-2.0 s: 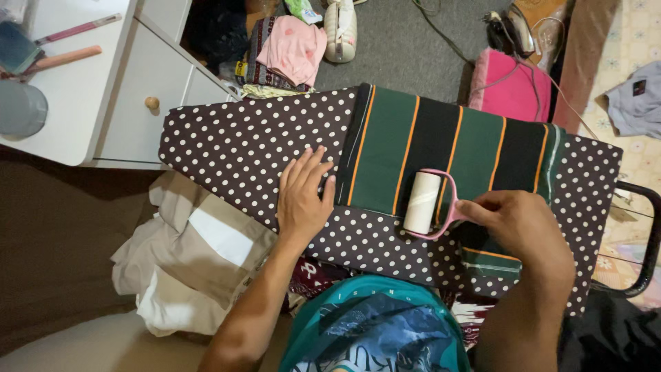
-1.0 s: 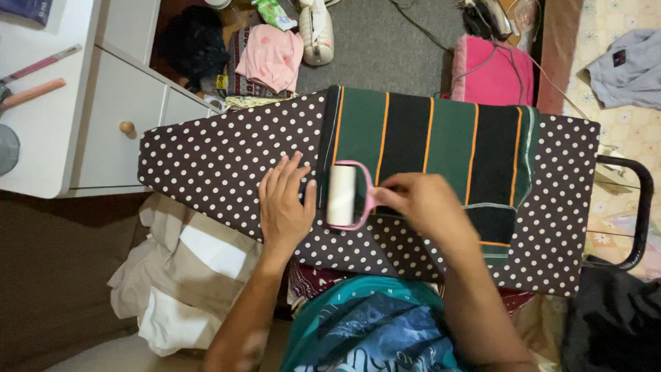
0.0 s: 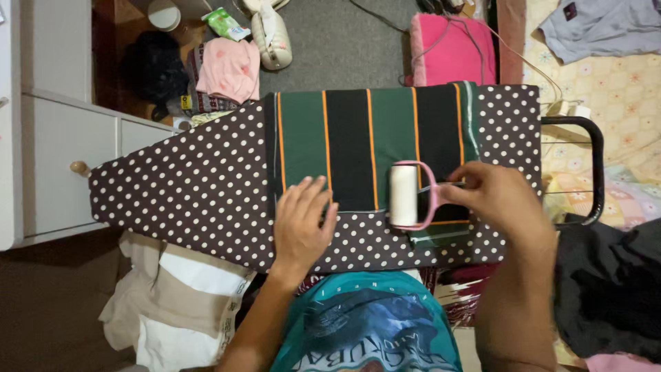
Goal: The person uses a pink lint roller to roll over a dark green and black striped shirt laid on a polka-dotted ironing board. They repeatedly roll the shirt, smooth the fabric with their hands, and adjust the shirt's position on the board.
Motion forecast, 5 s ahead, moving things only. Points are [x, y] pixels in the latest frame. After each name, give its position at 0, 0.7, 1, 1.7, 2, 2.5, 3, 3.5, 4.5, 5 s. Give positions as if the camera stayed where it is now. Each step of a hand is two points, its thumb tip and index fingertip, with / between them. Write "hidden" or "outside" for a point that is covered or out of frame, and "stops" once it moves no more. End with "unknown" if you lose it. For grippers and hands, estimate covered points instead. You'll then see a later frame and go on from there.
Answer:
pink lint roller: [413, 195] [478, 186] [433, 189] [438, 186] [483, 184] [439, 162] [459, 160] [450, 161] [397, 168] [416, 169]
left hand: [334, 204]/[327, 191] [380, 194]/[372, 162] [379, 193]/[371, 162] [378, 193]/[371, 162] [378, 193]/[370, 163] [377, 192]/[368, 163] [377, 190]/[363, 162] [367, 187]/[358, 162] [275, 173]/[263, 157] [271, 172]/[263, 157]
right hand: [438, 192]/[455, 183] [507, 179]/[522, 172] [460, 181]/[473, 175] [468, 181]/[482, 178] [513, 179]/[524, 178] [469, 155]/[471, 163] [488, 152]/[494, 154] [477, 153]/[490, 159] [420, 158]/[435, 165] [442, 161]/[457, 165]

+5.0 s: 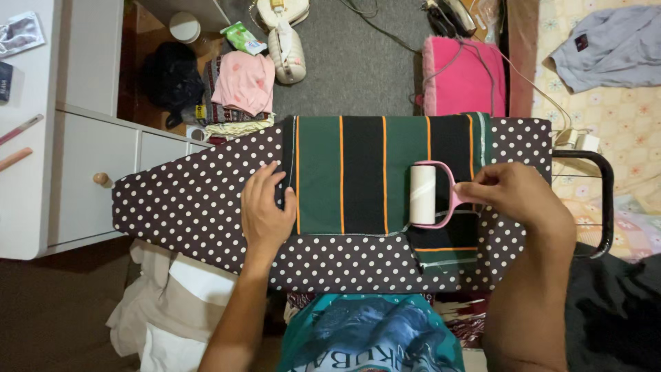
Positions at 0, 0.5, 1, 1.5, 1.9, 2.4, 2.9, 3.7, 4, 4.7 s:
pink lint roller: [433, 194] [351, 198] [353, 199] [377, 196] [309, 199] [320, 199] [365, 197] [362, 198] [383, 198] [435, 192]
left hand: [288, 190]/[281, 175] [282, 191]/[275, 171] [280, 190]/[276, 172] [275, 189]/[273, 175] [269, 185]/[267, 177] [263, 183]/[267, 175] [278, 187]/[272, 178] [285, 189]/[274, 177] [283, 191]/[273, 179] [386, 201]/[383, 175]
right hand: [460, 189]/[474, 193] [375, 193]/[389, 194] [374, 191]/[391, 189] [398, 190]/[419, 189] [330, 194]/[351, 194] [340, 195]/[359, 193] [384, 191]/[405, 188] [383, 193]/[398, 185] [404, 191]/[417, 185] [462, 190]/[476, 183]

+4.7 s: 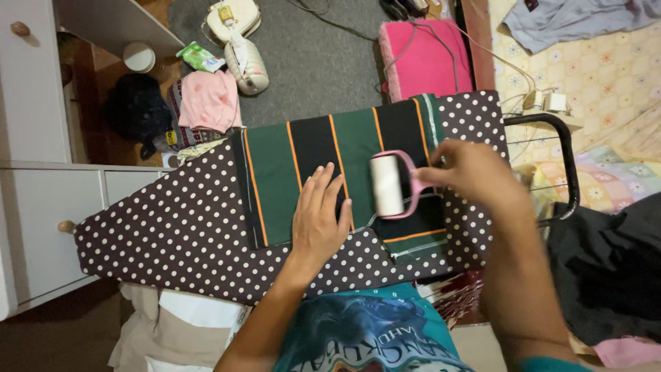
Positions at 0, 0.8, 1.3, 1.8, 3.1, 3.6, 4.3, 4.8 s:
pink lint roller: [397, 184] [461, 175] [448, 175] [425, 162] [388, 166] [360, 172] [328, 177] [265, 191]
left hand: [348, 201]/[340, 176] [363, 206]/[347, 171] [365, 208]/[346, 170] [358, 205]/[340, 173] [261, 211]/[240, 187] [257, 214]/[238, 192] [240, 214]/[231, 197] [236, 214]/[227, 197]
right hand: [421, 178]/[436, 168] [489, 167]/[511, 158] [473, 166]/[489, 153] [449, 154]/[469, 136] [410, 157]/[427, 146] [379, 160]/[395, 154] [346, 168]/[365, 157] [284, 181]/[303, 173]

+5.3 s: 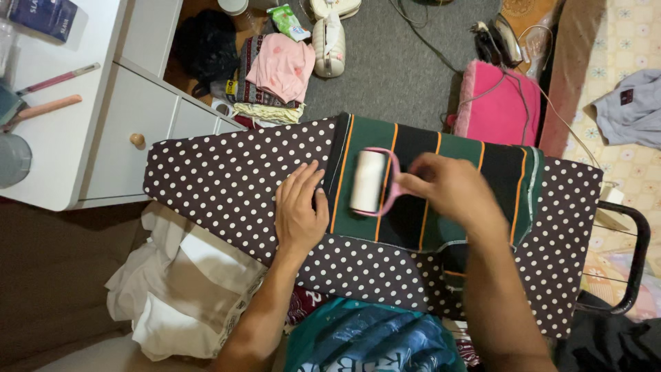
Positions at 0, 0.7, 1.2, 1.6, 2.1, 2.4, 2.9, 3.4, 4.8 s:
pink lint roller: [377, 183] [364, 182] [427, 192] [401, 186] [437, 193] [494, 203] [478, 201] [487, 201] [488, 186]
left hand: [319, 189]/[320, 172] [318, 186]/[320, 171] [335, 194]/[330, 171] [336, 193]/[328, 173] [385, 196]/[383, 170] [428, 206]/[432, 178] [430, 210]/[430, 176] [434, 209]/[432, 175] [431, 205]/[426, 172]
right hand: [399, 180]/[413, 176] [385, 180]/[401, 174] [453, 191]/[471, 186] [427, 185]/[443, 177] [464, 193]/[480, 184] [523, 202]/[540, 193] [510, 201]/[523, 193] [523, 202]/[534, 192] [523, 186]/[530, 180]

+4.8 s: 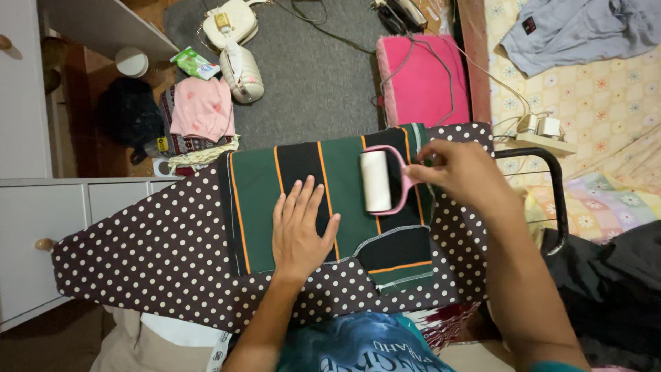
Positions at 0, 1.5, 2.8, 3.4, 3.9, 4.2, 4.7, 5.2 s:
pink lint roller: [385, 180] [331, 187] [247, 195] [240, 196] [285, 187] [246, 196] [253, 195] [308, 185]
left hand: [336, 216]/[320, 186] [251, 222]/[232, 195] [214, 222]/[210, 206] [208, 225]/[203, 207] [210, 223]/[210, 208] [212, 218]/[205, 207] [204, 219]/[202, 207] [219, 218]/[211, 208]
right hand: [412, 173]/[423, 162] [351, 177]/[364, 168] [265, 186]/[281, 178] [259, 187]/[276, 175] [300, 180]/[317, 166] [260, 189]/[277, 178] [268, 187]/[284, 174] [322, 177]/[339, 162]

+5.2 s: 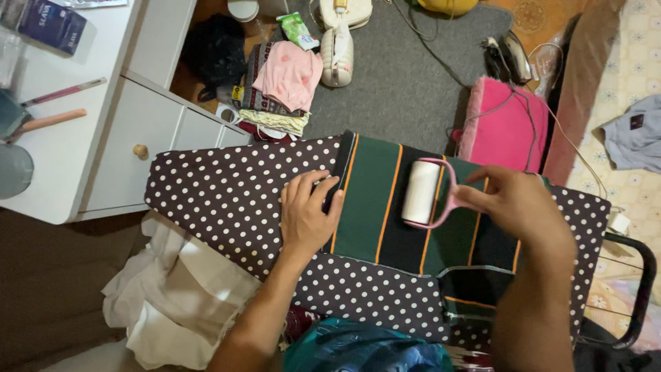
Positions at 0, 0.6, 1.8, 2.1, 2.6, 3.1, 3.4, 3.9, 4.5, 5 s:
pink lint roller: [431, 193] [461, 196] [491, 209] [548, 222] [538, 218] [487, 198] [536, 212] [440, 182] [387, 163] [416, 166]
left hand: [340, 193]/[336, 180] [340, 194]/[335, 181] [429, 216]/[424, 184] [430, 216]/[425, 184] [427, 216]/[422, 183] [425, 213]/[417, 180] [413, 208]/[400, 175] [364, 200]/[355, 169] [338, 191]/[336, 173] [334, 191]/[332, 176]
right hand: [457, 192]/[471, 183] [491, 195]/[501, 189] [526, 209]/[530, 205] [586, 225]/[590, 223] [577, 222]/[582, 218] [526, 202]/[529, 204] [576, 215]/[582, 216] [470, 181]/[477, 183] [415, 160]/[425, 158] [444, 162]/[457, 160]

